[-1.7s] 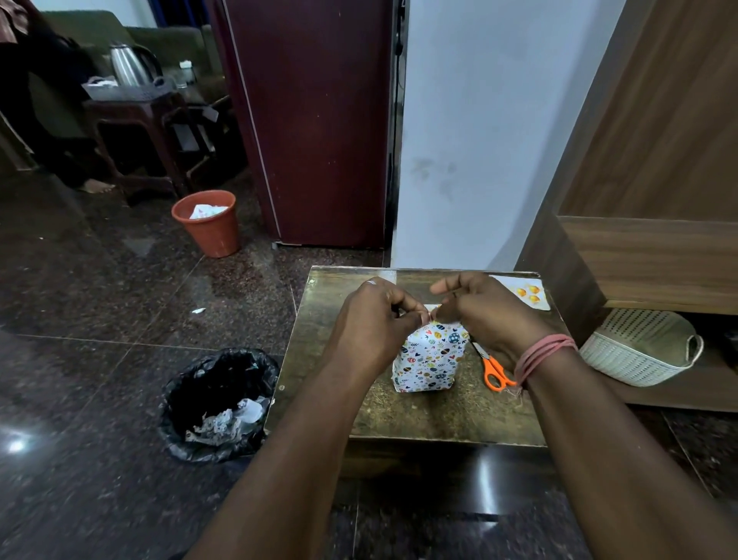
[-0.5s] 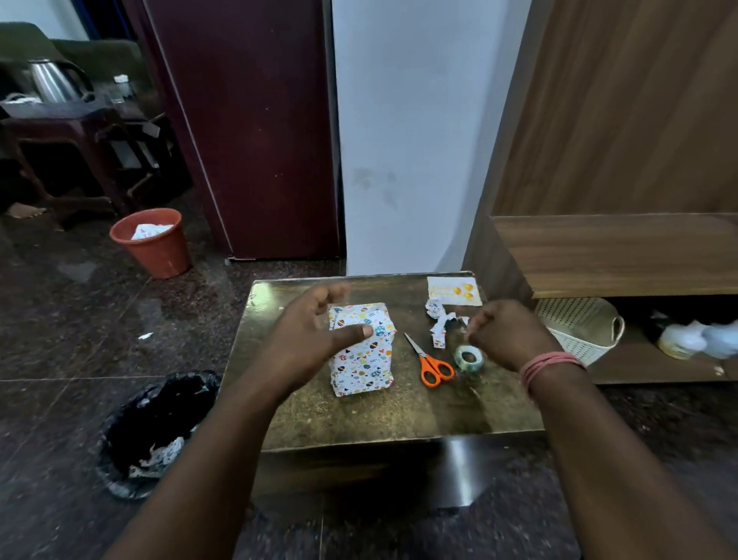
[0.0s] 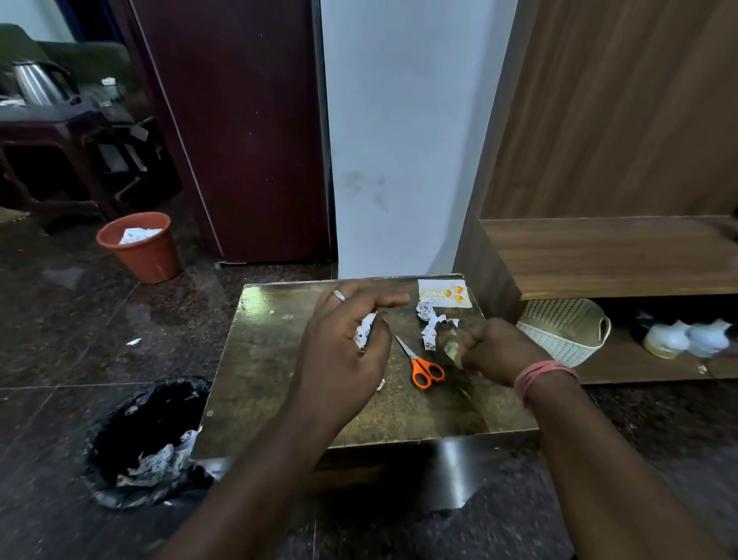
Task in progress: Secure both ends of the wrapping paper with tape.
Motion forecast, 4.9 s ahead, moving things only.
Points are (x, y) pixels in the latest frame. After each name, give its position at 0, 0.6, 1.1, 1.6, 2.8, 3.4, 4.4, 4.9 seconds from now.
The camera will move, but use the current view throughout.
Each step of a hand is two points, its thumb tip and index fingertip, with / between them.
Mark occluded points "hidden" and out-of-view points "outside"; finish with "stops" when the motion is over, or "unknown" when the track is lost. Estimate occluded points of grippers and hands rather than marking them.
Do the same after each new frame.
small roll of clear tape: (455, 352) (394, 303) (380, 317) (366, 327) (351, 328) (338, 319) (344, 329) (365, 313)
orange-handled scissors: (420, 366) (420, 366) (420, 366) (420, 366) (415, 330) (410, 336) (419, 315) (430, 360)
left hand: (378, 320)/(404, 295) (399, 323)/(393, 278) (399, 322)/(397, 286) (387, 308)/(400, 289) (376, 305)/(391, 288) (360, 296)/(376, 281) (369, 309)/(382, 289) (379, 322)/(383, 281)
right hand: (460, 354)/(463, 353) (412, 303)/(402, 303) (398, 291)/(398, 292) (389, 282)/(389, 287) (414, 341)/(433, 354) (417, 353)/(406, 374) (428, 340)/(420, 352) (434, 354)/(435, 343)

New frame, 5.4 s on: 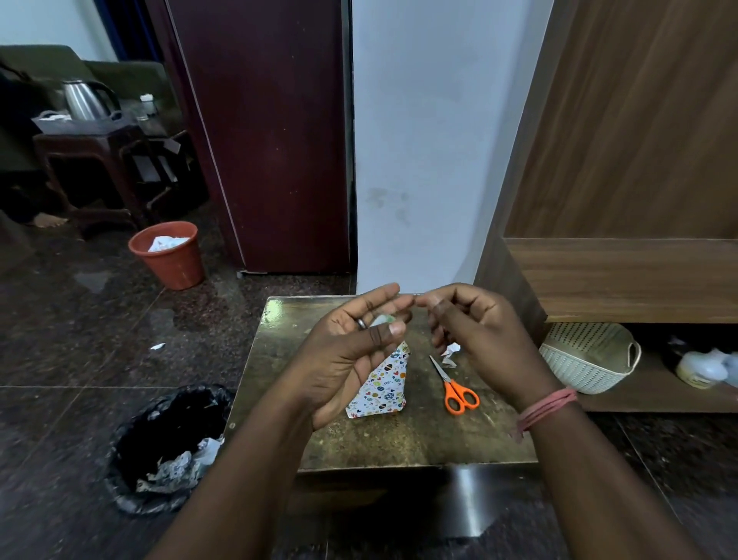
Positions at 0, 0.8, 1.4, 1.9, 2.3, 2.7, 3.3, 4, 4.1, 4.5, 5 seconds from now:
small roll of clear tape: (384, 327) (377, 324) (383, 316) (483, 360) (489, 379) stops
left hand: (401, 335)/(399, 294) (403, 334)/(398, 291) (400, 312)/(390, 275) (389, 314)/(396, 288) (408, 330)/(422, 303) (417, 337)/(428, 314) (364, 317)/(368, 302) (392, 343)/(394, 344) (392, 339)/(392, 342) (390, 333)/(389, 339) (390, 333)/(388, 337)
right hand: (430, 299)/(421, 309) (401, 316)/(396, 321) (404, 321)/(388, 309) (495, 361)/(492, 350) (477, 346)/(482, 349) (427, 303)/(419, 310) (411, 320)/(407, 326) (404, 327)/(399, 338) (403, 331)/(397, 343) (405, 332)/(400, 343) (397, 338)/(398, 347)

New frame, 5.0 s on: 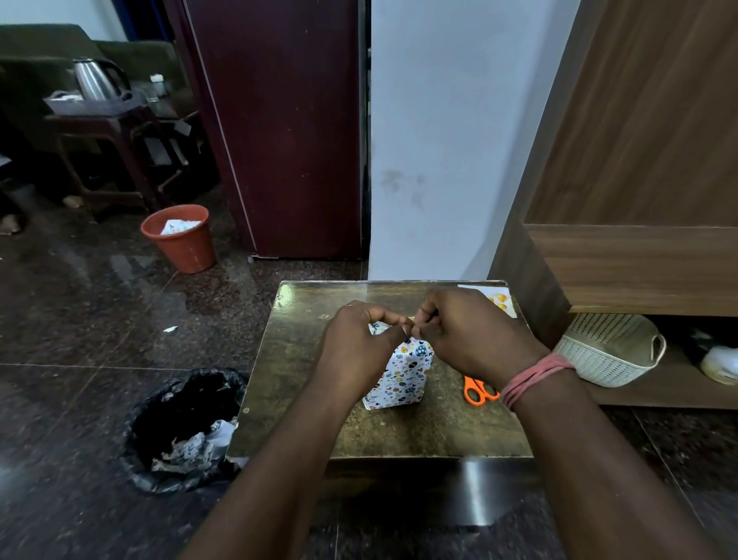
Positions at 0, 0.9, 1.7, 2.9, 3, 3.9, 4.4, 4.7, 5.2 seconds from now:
small roll of clear tape: (512, 370) (512, 370) (512, 370) (409, 290) (408, 293) (400, 305) (388, 321) (386, 315) (369, 300)
left hand: (410, 320)/(408, 324) (414, 335)/(397, 318) (386, 330)/(380, 321) (423, 316)/(409, 260) (417, 320)/(411, 267) (416, 307)/(419, 288) (407, 298)/(419, 292) (400, 289)/(415, 287) (370, 265)/(401, 270)
right hand: (417, 326)/(418, 335) (420, 343)/(421, 325) (479, 327)/(481, 334) (416, 311)/(413, 301) (415, 314)/(410, 304) (425, 283)/(420, 281) (418, 287)/(414, 274) (471, 357)/(474, 358) (472, 378)/(478, 377)

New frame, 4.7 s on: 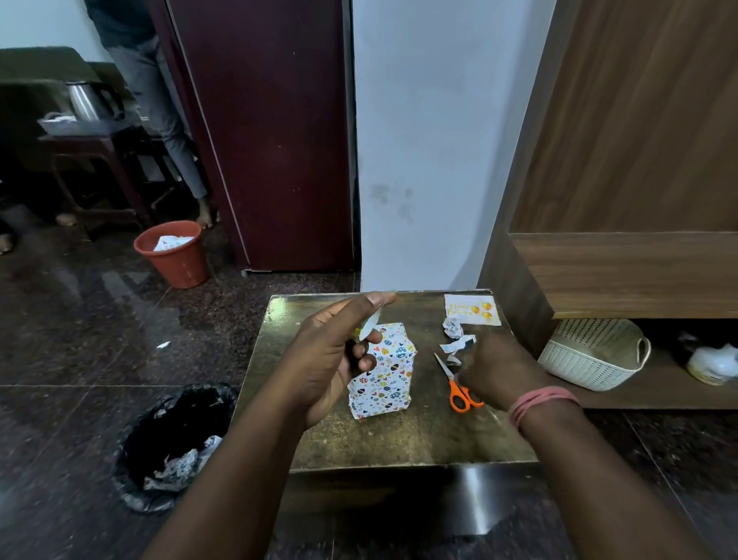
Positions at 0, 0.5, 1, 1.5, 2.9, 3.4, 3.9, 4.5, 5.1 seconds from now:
small roll of clear tape: (367, 327) (348, 313) (350, 313) (349, 312) (377, 308) (380, 315) (384, 319) (379, 305) (402, 304)
orange-handled scissors: (458, 390) (451, 385) (406, 326) (408, 350) (460, 380) stops
left hand: (379, 302)/(395, 299) (349, 280)/(381, 284) (345, 279)/(380, 290) (348, 280)/(382, 284) (381, 313)/(392, 280) (394, 321)/(392, 282) (399, 330)/(395, 289) (392, 318)/(385, 284) (397, 298)/(392, 286)
right hand: (456, 365)/(458, 366) (458, 385)/(464, 385) (417, 350)/(409, 357) (419, 376)/(406, 391) (458, 371)/(458, 352) (401, 295)/(390, 304) (398, 303)/(394, 316) (393, 304)/(385, 312) (407, 317)/(405, 287)

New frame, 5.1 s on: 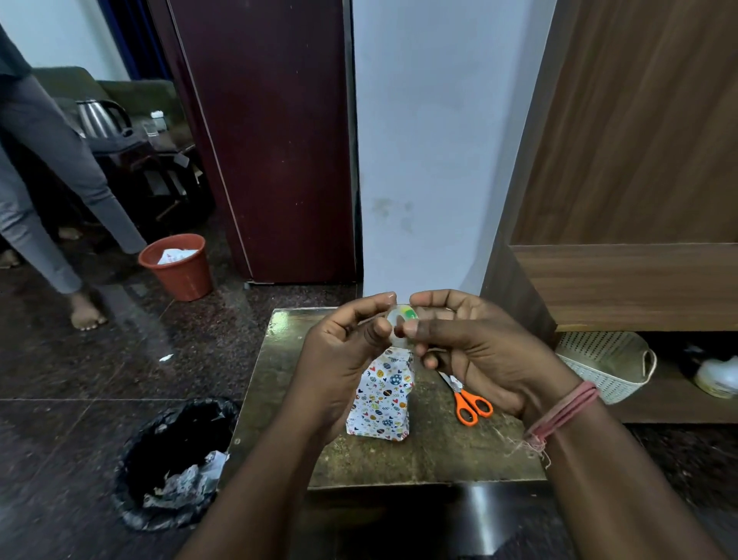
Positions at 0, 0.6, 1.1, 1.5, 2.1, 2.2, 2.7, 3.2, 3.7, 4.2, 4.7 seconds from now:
small roll of clear tape: (402, 322) (393, 337) (496, 365) hidden hidden hidden hidden (509, 395) stops
left hand: (398, 315)/(394, 302) (382, 309)/(391, 320) (355, 297)/(365, 301) (368, 317)/(385, 319) (381, 339)/(396, 342) (381, 342)/(394, 347) (365, 349)/(366, 334) (361, 351)/(366, 346) (356, 351)/(364, 345) (363, 353)/(363, 352) (361, 340)/(357, 347)
right hand: (408, 335)/(406, 304) (388, 356)/(396, 321) (496, 377)/(499, 355) (496, 390)/(497, 374) (396, 336)/(396, 334) (394, 338)/(398, 336) (372, 338)/(370, 348) (377, 345)/(370, 358) (376, 346)/(369, 360) (367, 352)/(380, 337) (405, 317)/(420, 338)

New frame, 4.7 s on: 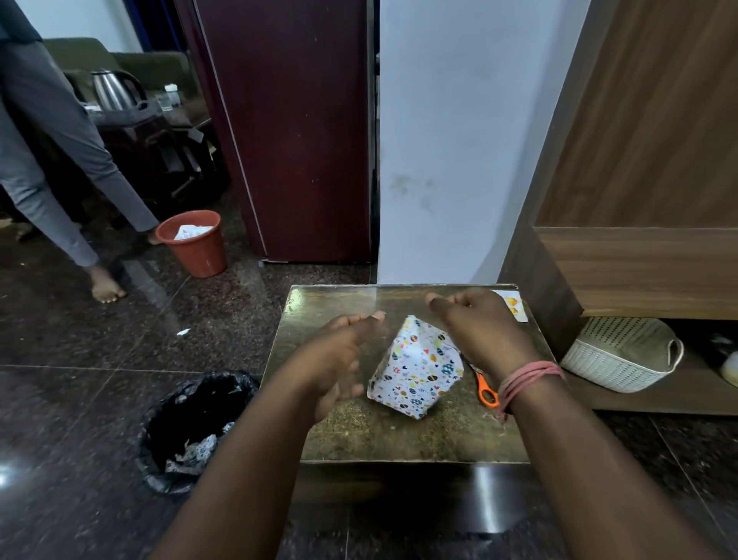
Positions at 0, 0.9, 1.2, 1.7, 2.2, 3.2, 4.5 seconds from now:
box wrapped in patterned paper: (415, 367) (407, 330) (407, 348) (413, 340) (416, 359) (407, 357) (402, 357)
left hand: (385, 317)/(380, 324) (398, 364)/(380, 303) (397, 376)/(390, 318) (385, 328)/(380, 304) (399, 332)/(401, 322) (392, 314)/(398, 336) (387, 313)/(394, 306)
right hand: (431, 295)/(446, 316) (423, 342)/(446, 311) (418, 355)/(421, 314) (430, 360)/(435, 340) (423, 341)/(422, 327) (412, 336)/(429, 336) (414, 338)/(417, 318)

